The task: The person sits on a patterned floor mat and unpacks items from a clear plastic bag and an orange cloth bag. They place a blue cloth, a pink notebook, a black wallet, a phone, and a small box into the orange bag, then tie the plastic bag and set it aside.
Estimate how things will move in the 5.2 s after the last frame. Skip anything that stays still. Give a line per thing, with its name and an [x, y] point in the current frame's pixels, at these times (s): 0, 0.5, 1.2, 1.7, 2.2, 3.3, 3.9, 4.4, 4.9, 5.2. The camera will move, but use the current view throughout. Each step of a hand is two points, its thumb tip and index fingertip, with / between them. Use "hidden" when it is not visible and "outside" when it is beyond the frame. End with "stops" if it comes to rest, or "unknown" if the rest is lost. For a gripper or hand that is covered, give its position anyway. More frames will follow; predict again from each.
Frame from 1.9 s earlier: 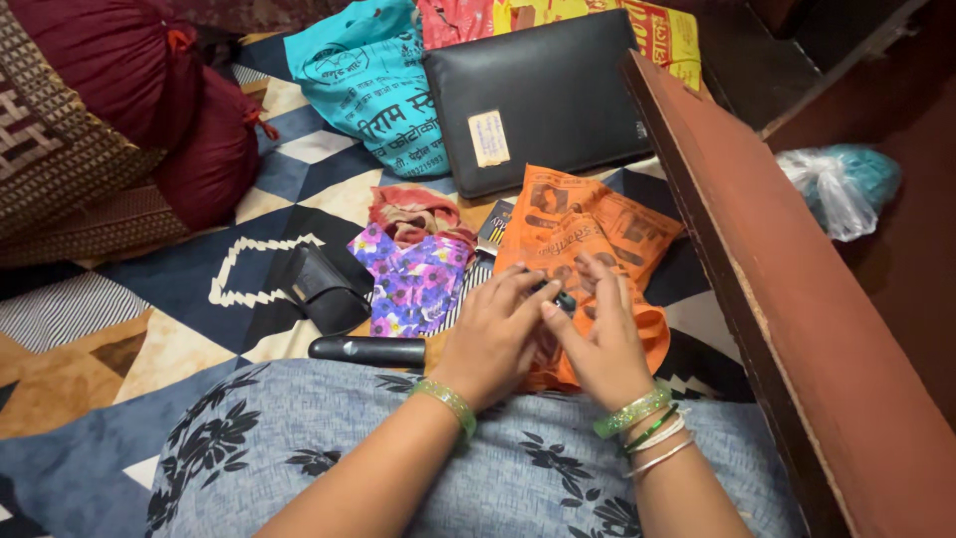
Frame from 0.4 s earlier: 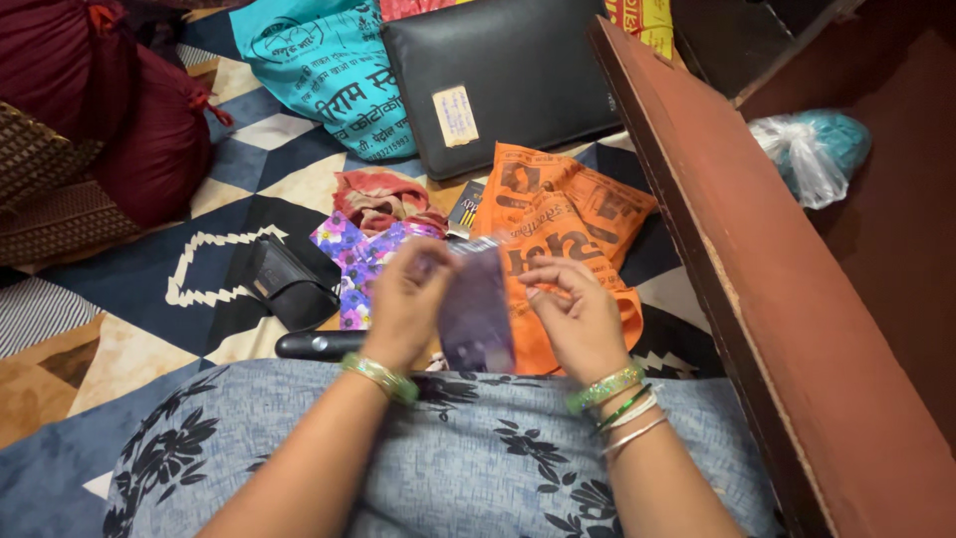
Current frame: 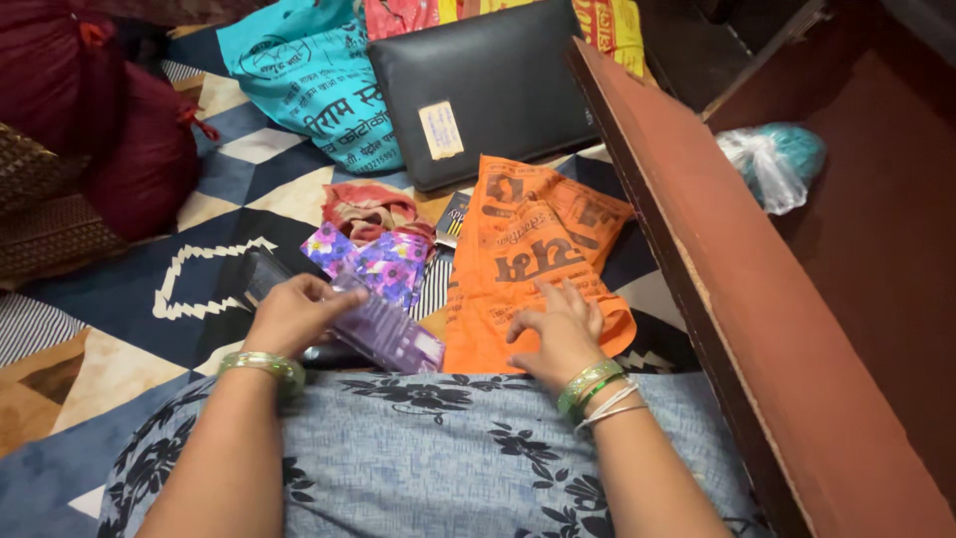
orange cloth bag: [535, 266] [505, 279] [411, 303] [288, 359] [424, 326] [416, 294] [464, 319] [440, 309] [379, 288] [394, 299]
purple phone case in clear wrapper: [388, 329] [351, 307] [201, 278] hidden hidden hidden hidden hidden hidden hidden
black wallet pouch: [272, 279] [272, 279] [272, 279] [272, 279] [272, 279] [269, 250] [410, 277] [432, 310] [522, 323] [547, 338]
left hand: [355, 296]/[329, 306] [304, 294]/[279, 269] [93, 280]/[47, 224] [368, 278]/[327, 240] [515, 199]/[542, 204] [260, 245]/[206, 223] [384, 262]/[394, 231] [425, 296]/[428, 266] [520, 296]/[522, 270] [548, 350]/[559, 326]
right hand: [513, 369]/[512, 336] [569, 349]/[580, 316] [414, 149]/[411, 113] [424, 122]/[380, 113] [427, 181]/[448, 118] [481, 300]/[489, 216] [527, 307]/[517, 208] [519, 323]/[511, 220] [530, 317]/[519, 189] [534, 310]/[538, 179]

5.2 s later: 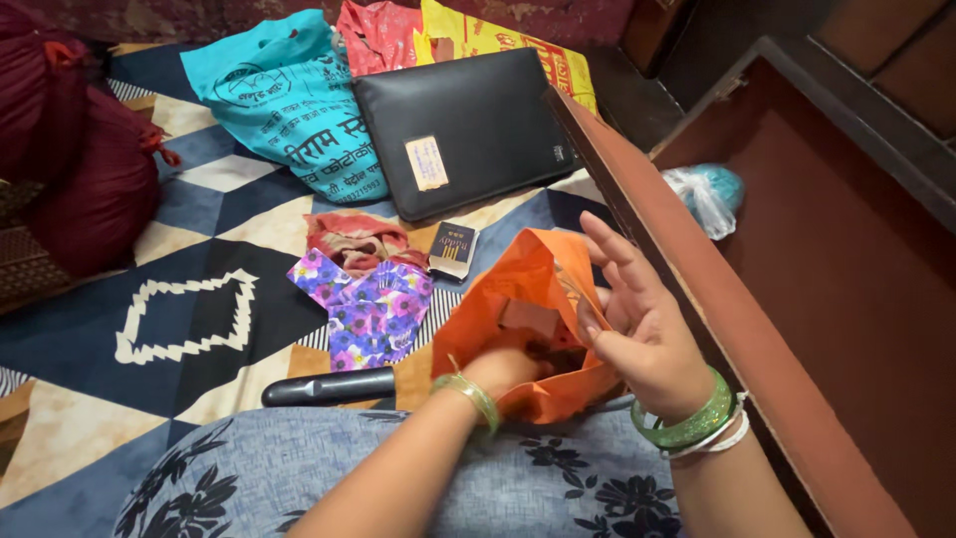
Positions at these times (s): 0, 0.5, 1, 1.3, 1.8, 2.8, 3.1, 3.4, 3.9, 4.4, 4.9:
orange cloth bag: [526, 326] [522, 329] [500, 345] [499, 336] [477, 347] [530, 330] [513, 331] [526, 332] [547, 362] [567, 356] [572, 340]
long slim black case: [329, 389] [329, 389] [329, 389] [329, 389] [341, 390] [507, 328] hidden hidden hidden hidden hidden
left hand: [557, 370]/[562, 347] [547, 360]/[532, 329] [550, 362]/[530, 339] [536, 384]/[530, 365] [310, 412]/[284, 392] [514, 323]/[490, 312] [576, 359]/[561, 353] [585, 377]/[572, 371] [579, 394]/[584, 384] [340, 319]/[321, 326] [370, 343]/[351, 346]
right hand: [588, 332]/[585, 218] [600, 341]/[592, 232] [566, 353]/[553, 247] [551, 349]/[540, 245] [536, 354]/[520, 324] [565, 365]/[564, 285] [568, 355]/[570, 266] [585, 333]/[594, 244] [564, 320]/[569, 249] [520, 443]/[515, 375] [553, 345]/[529, 322]

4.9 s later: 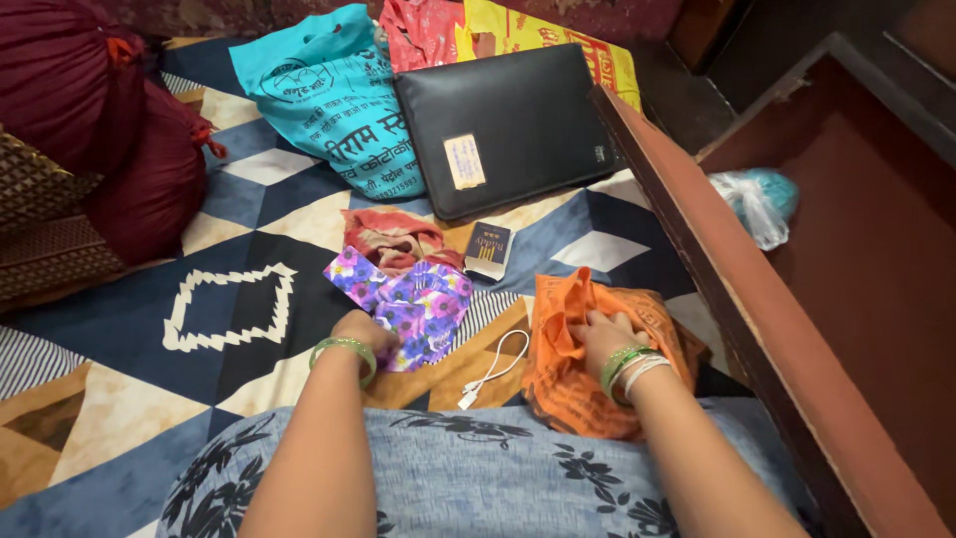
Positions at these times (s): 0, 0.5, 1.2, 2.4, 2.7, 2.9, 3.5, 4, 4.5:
purple floral playing cards: [406, 305] [406, 275] [423, 276] [455, 270] [452, 274] [454, 274] [479, 250] [471, 264] [475, 267]
left hand: [399, 343]/[380, 345] [341, 286]/[330, 295] [343, 289]/[327, 295] [435, 303]/[418, 286] [399, 298]/[372, 299] [407, 301]/[379, 287] [466, 291]/[436, 253] [465, 309]/[451, 283] [474, 309]/[464, 289]
right hand: [589, 359]/[564, 332] [414, 359]/[415, 321] [439, 343]/[465, 287] [465, 319]/[468, 294] [454, 321]/[473, 293] [447, 327]/[472, 293] [458, 312]/[478, 273] [470, 309]/[475, 262] [464, 325]/[483, 274]

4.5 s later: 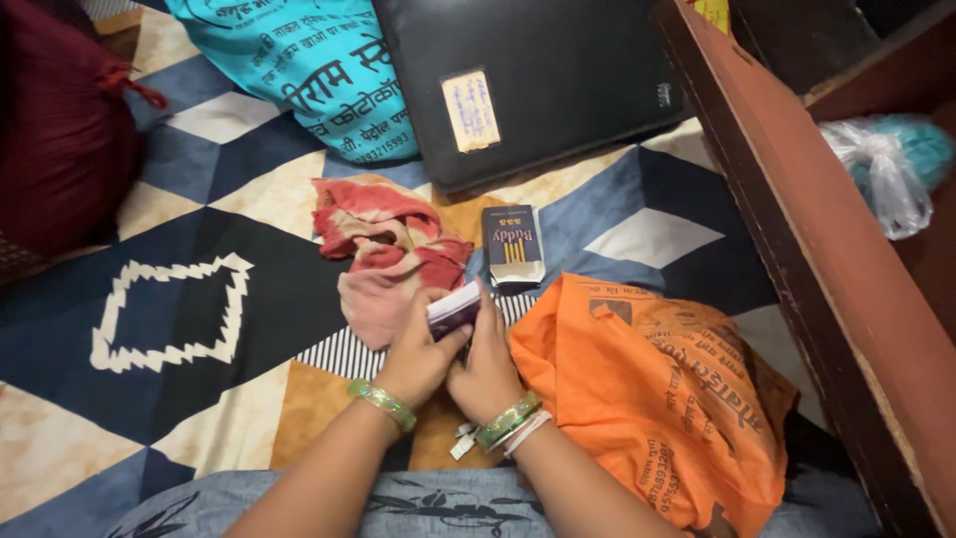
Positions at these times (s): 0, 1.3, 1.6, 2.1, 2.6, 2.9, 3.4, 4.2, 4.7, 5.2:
purple floral playing cards: [454, 309] [427, 267] [390, 273] [451, 454] [550, 461] outside [501, 409] [519, 410] [581, 439] [579, 436]
dark Buddy playing card box: [512, 244] [495, 244] [489, 272] [578, 516] [643, 452] [586, 410] [583, 376] [569, 433] [640, 447] [623, 443]
left hand: [468, 329]/[455, 299] [424, 283]/[415, 263] [393, 283]/[382, 270] [456, 493]/[458, 445] [549, 494]/[553, 448] outside/[596, 531] [479, 435]/[487, 350] [518, 424]/[481, 351] [580, 466]/[550, 394] [587, 476]/[549, 390]
right hand: [454, 350]/[481, 281] [522, 262]/[536, 207] [532, 280]/[526, 247] [618, 486]/[598, 480] [605, 442]/[624, 394] [611, 385]/[625, 367] [570, 373]/[613, 347] [524, 444]/[511, 367] [610, 384]/[559, 367] [596, 375]/[548, 372]

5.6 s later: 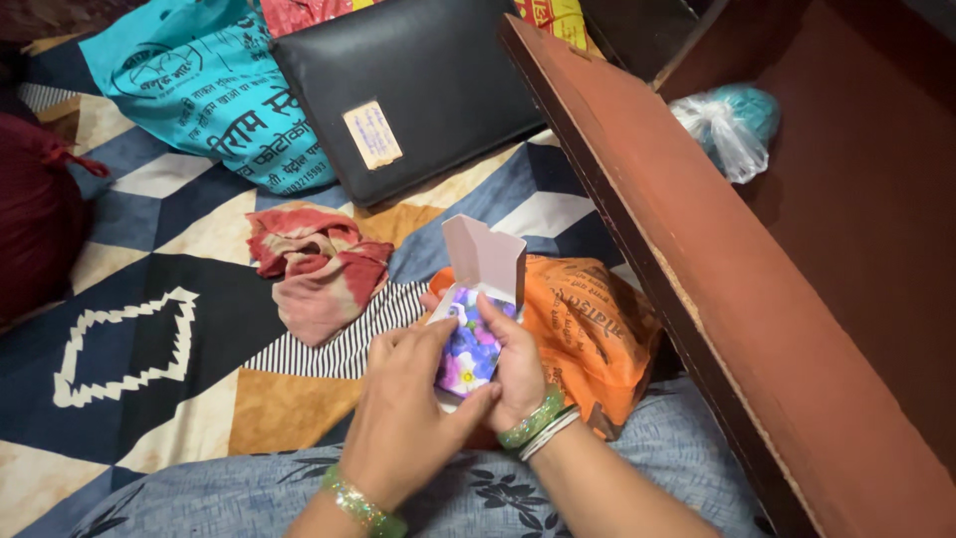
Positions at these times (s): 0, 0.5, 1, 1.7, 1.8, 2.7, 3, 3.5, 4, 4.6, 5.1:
purple floral playing cards: [472, 345] [466, 335] [484, 339] hidden hidden [481, 369] [478, 380] [462, 394] [461, 401] [487, 398] [483, 421]
dark Buddy playing card box: [478, 321] [470, 326] [485, 342] [477, 344] [475, 347] [486, 343] [484, 341] [476, 346] [477, 349] [492, 340] [479, 359]
left hand: [485, 392]/[445, 323] [473, 399]/[450, 336] [454, 415]/[468, 372] [488, 396]/[456, 337] [490, 402]/[452, 342] [470, 388]/[441, 314] [470, 383]/[441, 336] [431, 361]/[422, 351] [424, 360]/[434, 367] [446, 387]/[441, 344] [434, 355]/[424, 339]
right hand: [481, 294]/[425, 303] [517, 284]/[450, 284] [556, 275]/[466, 272] [518, 281]/[467, 273] [519, 277]/[468, 278] [510, 281]/[469, 287] [500, 299]/[475, 274] [479, 314]/[478, 278] [485, 315]/[479, 276] [516, 299]/[496, 265] [504, 312]/[474, 279]

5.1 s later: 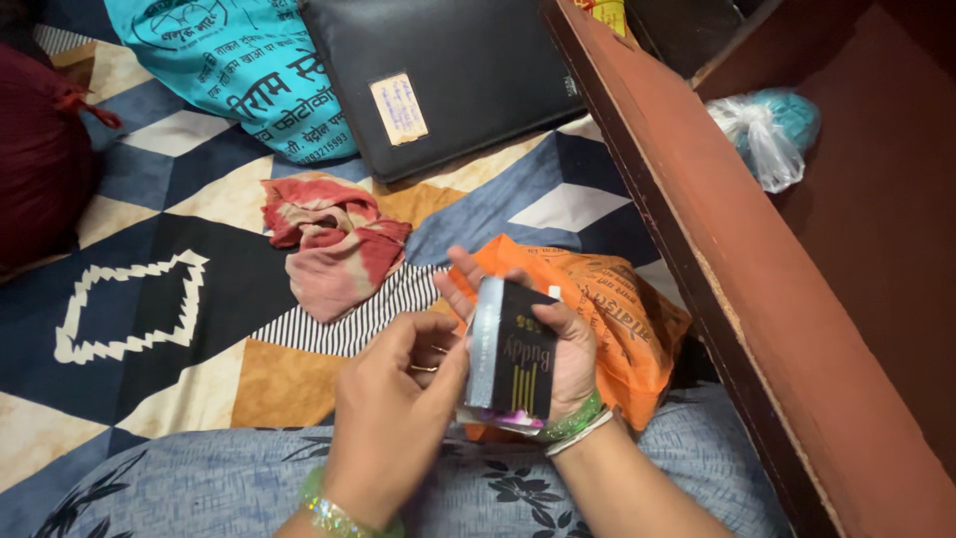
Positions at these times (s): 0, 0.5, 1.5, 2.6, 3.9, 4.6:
purple floral playing cards: [511, 420] [482, 428] [510, 404] [529, 377] hidden hidden
dark Buddy playing card box: [511, 356] [487, 369] [518, 348] [524, 340] [533, 341] [520, 341]
left hand: [464, 346]/[453, 329] [441, 335]/[444, 314] [500, 413]/[509, 367] [514, 405]/[518, 373] [511, 405]/[491, 375] [524, 401]/[522, 371]
right hand: [542, 310]/[514, 272] [509, 328]/[481, 296] [566, 267]/[528, 292] [538, 282]/[508, 282] [558, 276]/[537, 283] [537, 287]/[524, 292]

